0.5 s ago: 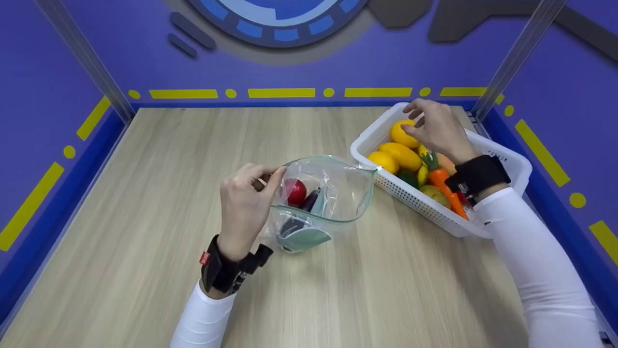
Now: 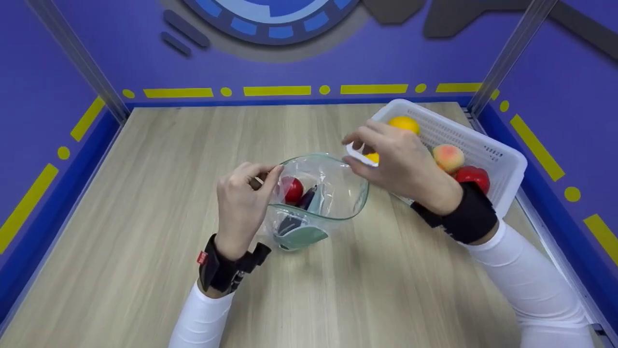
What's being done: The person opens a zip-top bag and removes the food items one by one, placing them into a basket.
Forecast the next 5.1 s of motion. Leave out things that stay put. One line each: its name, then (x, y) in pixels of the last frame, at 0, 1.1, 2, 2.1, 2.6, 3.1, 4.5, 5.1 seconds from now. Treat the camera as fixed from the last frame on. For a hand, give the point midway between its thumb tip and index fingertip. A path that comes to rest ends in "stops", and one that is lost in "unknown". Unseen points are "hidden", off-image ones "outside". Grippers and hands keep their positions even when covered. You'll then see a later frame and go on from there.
clear zip-top bag with green trim: (315, 201) (305, 203) (302, 205) (302, 206) (304, 207) (304, 207) (310, 204) (310, 203)
dark purple eggplant: (300, 207) hidden (281, 220) (281, 220) (285, 209) (289, 197) (420, 135) (425, 165)
right hand: (350, 158) (296, 218) (289, 200) (286, 198) (282, 196) (300, 194) (431, 145) (435, 173)

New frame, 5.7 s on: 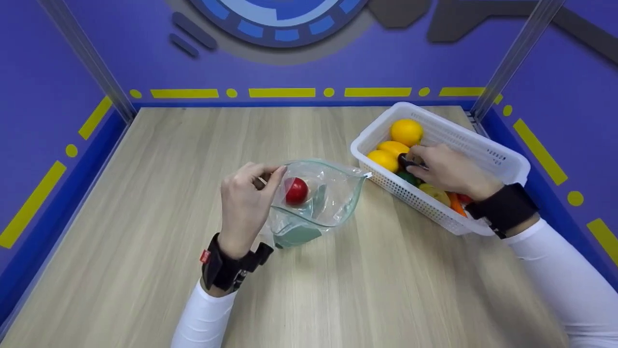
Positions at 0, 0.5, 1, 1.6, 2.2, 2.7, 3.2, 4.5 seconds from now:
clear zip-top bag with green trim: (315, 202) (312, 203) (310, 205) (308, 202) (308, 197) (301, 173) (309, 176) (304, 162)
dark purple eggplant: (409, 162) (433, 175) stops
small red apple: (296, 190) (296, 190) (296, 190) (292, 196) (291, 182) (290, 168) (312, 216) (437, 144)
left hand: (286, 176) (287, 176) (289, 176) (292, 177) (297, 178) (300, 187) (296, 194) (289, 191)
right hand: (409, 171) (335, 201) (294, 202) (288, 199) unknown

